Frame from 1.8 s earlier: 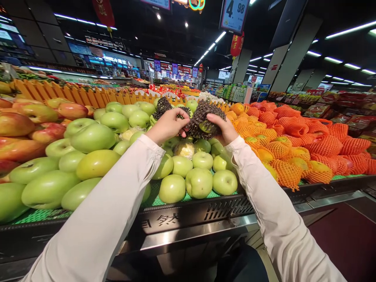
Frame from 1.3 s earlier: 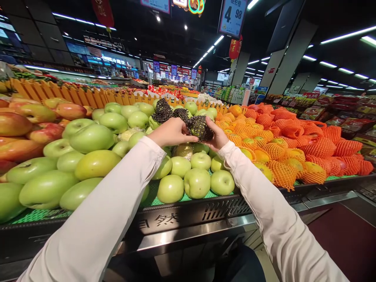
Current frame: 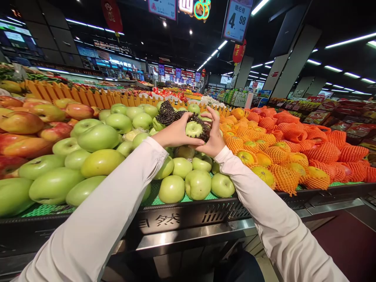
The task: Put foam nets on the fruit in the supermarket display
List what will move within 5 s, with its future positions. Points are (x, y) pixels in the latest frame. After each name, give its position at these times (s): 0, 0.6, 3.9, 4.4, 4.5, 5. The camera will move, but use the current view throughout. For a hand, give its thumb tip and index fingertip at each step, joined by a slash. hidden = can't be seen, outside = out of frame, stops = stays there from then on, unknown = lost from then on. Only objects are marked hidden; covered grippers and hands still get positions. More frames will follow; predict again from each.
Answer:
green apple: (195, 129) (137, 91) (181, 124) stops
black foam net: (197, 128) (128, 80) (178, 120) stops
green apple: (202, 164) (202, 164) (202, 164) (202, 164) (202, 164) (180, 146)
black foam net: hidden (176, 121) (172, 139) (179, 142) stops
left hand: (202, 144)/(198, 115) (164, 90)/(122, 60) (168, 129)/(156, 134) (162, 138)/(165, 140) (161, 139)/(165, 142) (171, 138)/(174, 142)
right hand: (186, 141)/(205, 104) (185, 137)/(186, 127) (182, 134)/(186, 134) unknown

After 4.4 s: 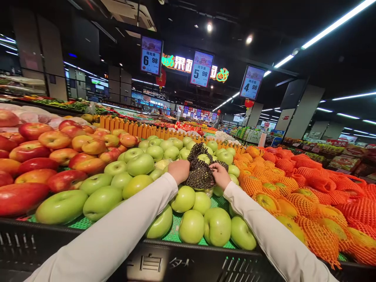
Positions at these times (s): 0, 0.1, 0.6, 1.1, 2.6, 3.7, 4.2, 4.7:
green apple: (200, 179) (200, 179) (202, 181) (209, 173) (222, 169) (219, 193) (222, 195) (218, 198)
black foam net: (200, 176) (201, 178) (202, 180) (209, 173) (221, 170) (218, 193) (221, 196) (218, 199)
left hand: (185, 170)/(186, 171) (185, 171)/(186, 173) (193, 171)/(195, 175) (207, 162)/(203, 164) (211, 167)/(206, 166) (206, 171)/(203, 172) (198, 160)/(197, 152) (201, 164)/(198, 154)

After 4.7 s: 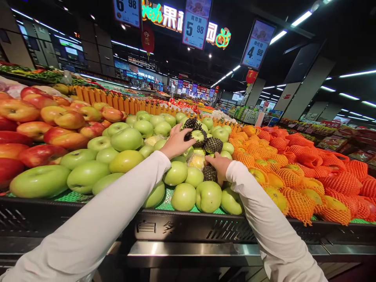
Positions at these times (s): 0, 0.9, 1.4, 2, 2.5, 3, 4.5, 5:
green apple: (211, 172) (218, 175) stops
black foam net: (210, 173) (218, 175) stops
green apple: (176, 172) (176, 172) (176, 172) (176, 169) (200, 153) (202, 158) stops
black foam net: (190, 128) (187, 115) (207, 146) (230, 144) (228, 146) (233, 139) (208, 148) (204, 158)
left hand: (195, 140)/(192, 130) (187, 125)/(187, 117) (203, 140)/(197, 134) (179, 174)/(186, 161) (201, 164)/(206, 146) (206, 171)/(210, 151) unknown
right hand: (219, 194)/(205, 166) (213, 138)/(217, 142) (211, 146)/(211, 140) (252, 127)/(232, 129) (240, 131)/(238, 131) (234, 133)/(241, 124) (217, 142)/(217, 142) (212, 155)/(212, 151)

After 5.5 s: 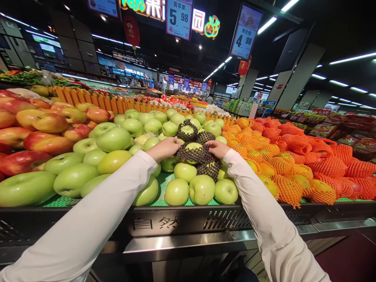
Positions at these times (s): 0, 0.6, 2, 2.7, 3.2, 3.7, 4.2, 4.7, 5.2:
green apple: (194, 152) (193, 153) (197, 144) (221, 130) (220, 130) (222, 130) (221, 130) (225, 128) (221, 131)
black foam net: (195, 154) (192, 154) (198, 143) (221, 129) (220, 128) (222, 129) (222, 129) (226, 127) (221, 131)
green apple: (185, 172) (185, 172) (185, 172) (185, 172) (187, 170) (187, 163) (156, 128) (157, 129) hidden
green apple: (177, 193) (177, 193) (177, 193) (177, 193) (177, 193) (177, 193) (177, 193) (177, 193) (178, 111)
right hand: (202, 151)/(204, 149) (189, 167)/(186, 142) (189, 159)/(193, 135) (210, 128)/(219, 125) (206, 130)/(220, 125) (208, 129)/(221, 124) (207, 130)/(220, 124) (212, 127)/(225, 124) (214, 123)/(217, 125)

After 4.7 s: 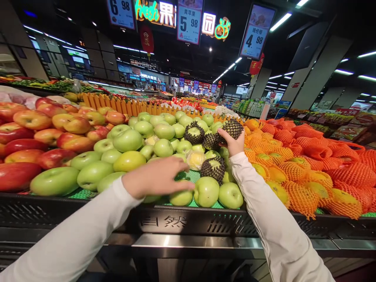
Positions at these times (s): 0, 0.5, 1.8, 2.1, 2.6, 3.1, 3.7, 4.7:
green apple: (231, 131) (228, 132) (169, 176) (166, 174) (162, 176) stops
black foam net: (232, 129) (228, 132) (169, 176) (166, 174) (163, 177) stops
green apple: (181, 193) (184, 114) (158, 107) (159, 107) (161, 109) (183, 131) (187, 149) hidden
green apple: (206, 192) (206, 192) (206, 192) (206, 192) (202, 189) (209, 191) (228, 141) (208, 142)
left hand: (192, 183)/(187, 172) (187, 125)/(187, 104) (170, 112)/(158, 93) (170, 113)/(159, 94) (173, 115)/(162, 94) (190, 137)/(188, 117) (190, 156)/(194, 146) (203, 158)/(210, 126)
right hand: (218, 129)/(232, 126) (220, 125)/(224, 128) (185, 197)/(182, 167) (182, 195)/(181, 161) (189, 201)/(204, 180) (203, 200)/(211, 177) (217, 145)/(233, 136) (209, 130)/(216, 135)

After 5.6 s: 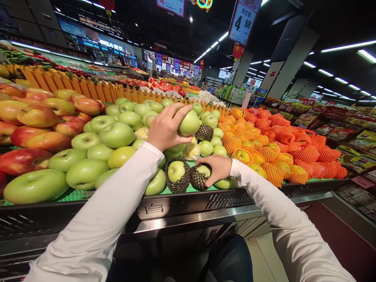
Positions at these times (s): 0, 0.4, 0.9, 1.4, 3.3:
green apple: (189, 123) (189, 122) (189, 123) (171, 111) (157, 107)
green apple in black foam net: (204, 133) (204, 133) (204, 133) (204, 133) (217, 134)
left hand: (190, 134)/(191, 107) (191, 134)/(192, 107) (191, 135)/(192, 109) (178, 121)/(166, 89) (141, 99)/(160, 98)
right hand: (203, 184)/(196, 166) (200, 190)/(191, 163) (172, 190)/(181, 166) (184, 178)/(185, 167) (210, 139)/(217, 127)

